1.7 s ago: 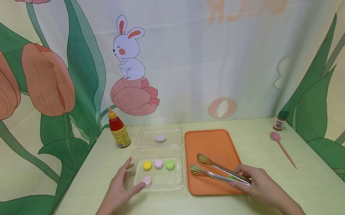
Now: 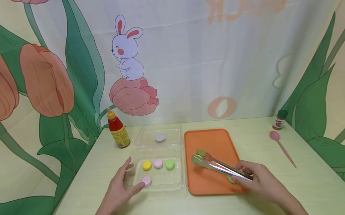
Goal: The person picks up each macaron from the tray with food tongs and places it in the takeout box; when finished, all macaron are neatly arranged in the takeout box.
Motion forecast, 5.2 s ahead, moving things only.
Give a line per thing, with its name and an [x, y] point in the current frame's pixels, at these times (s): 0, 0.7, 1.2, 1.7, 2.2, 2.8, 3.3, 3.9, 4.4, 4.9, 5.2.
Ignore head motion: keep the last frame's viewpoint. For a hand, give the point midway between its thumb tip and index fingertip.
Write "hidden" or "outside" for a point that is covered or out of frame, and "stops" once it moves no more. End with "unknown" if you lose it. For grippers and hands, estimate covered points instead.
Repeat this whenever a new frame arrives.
metal food tongs: [222, 168] [196, 165] [180, 173] [176, 176] [176, 175] [181, 170] [193, 154] [220, 149] [242, 155] [256, 173] [259, 181]
green macaron: [198, 158] [172, 161] [158, 173] [157, 177] [159, 180] stops
right hand: [228, 172] [205, 169] [189, 174] [187, 175] [187, 175] [191, 171] [202, 160] [225, 156] [244, 160] [257, 176] [262, 183]

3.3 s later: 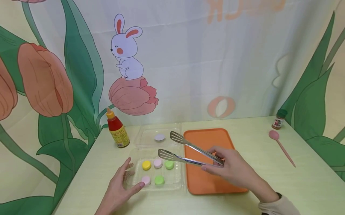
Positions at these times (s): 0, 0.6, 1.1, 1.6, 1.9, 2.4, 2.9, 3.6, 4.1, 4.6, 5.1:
metal food tongs: [193, 153] [220, 149] [241, 155] [256, 172] [259, 180] [260, 183] [259, 183] [249, 175] [228, 165] [201, 165] [194, 170]
green macaron: [233, 177] [233, 177] [233, 177] [233, 177] [233, 177] [233, 177] [233, 175] [224, 166] [203, 158] [178, 161] [172, 169]
right hand: [202, 160] [224, 156] [244, 160] [257, 175] [261, 183] [263, 186] [263, 186] [253, 177] [235, 169] [212, 167] [204, 171]

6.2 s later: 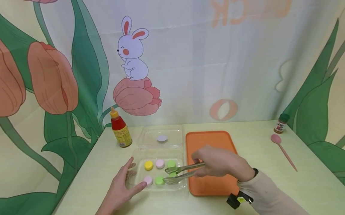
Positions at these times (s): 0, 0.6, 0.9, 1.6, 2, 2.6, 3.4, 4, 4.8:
metal food tongs: [186, 171] [188, 170] [189, 168] [215, 146] [238, 137] [263, 133] [264, 145] [263, 151] [263, 151]
right hand: [195, 169] [195, 169] [196, 168] [215, 156] [231, 147] [255, 143] [257, 150] [257, 156] [256, 157]

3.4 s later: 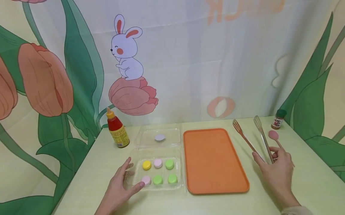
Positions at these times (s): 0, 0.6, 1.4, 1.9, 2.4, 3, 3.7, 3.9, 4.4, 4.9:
metal food tongs: [257, 144] [256, 150] stops
left hand: [141, 163] [141, 163] [141, 163] [141, 163] [135, 156] [135, 141] stops
right hand: [255, 147] [254, 153] [254, 154] [255, 151] [247, 139] [206, 130] [183, 140] stops

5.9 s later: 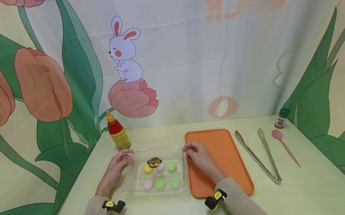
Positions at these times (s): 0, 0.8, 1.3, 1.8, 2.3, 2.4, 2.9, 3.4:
left hand: [135, 151] [135, 151] [129, 154] [130, 173] [130, 176] stops
right hand: [184, 147] [183, 167] [183, 167] [183, 170] stops

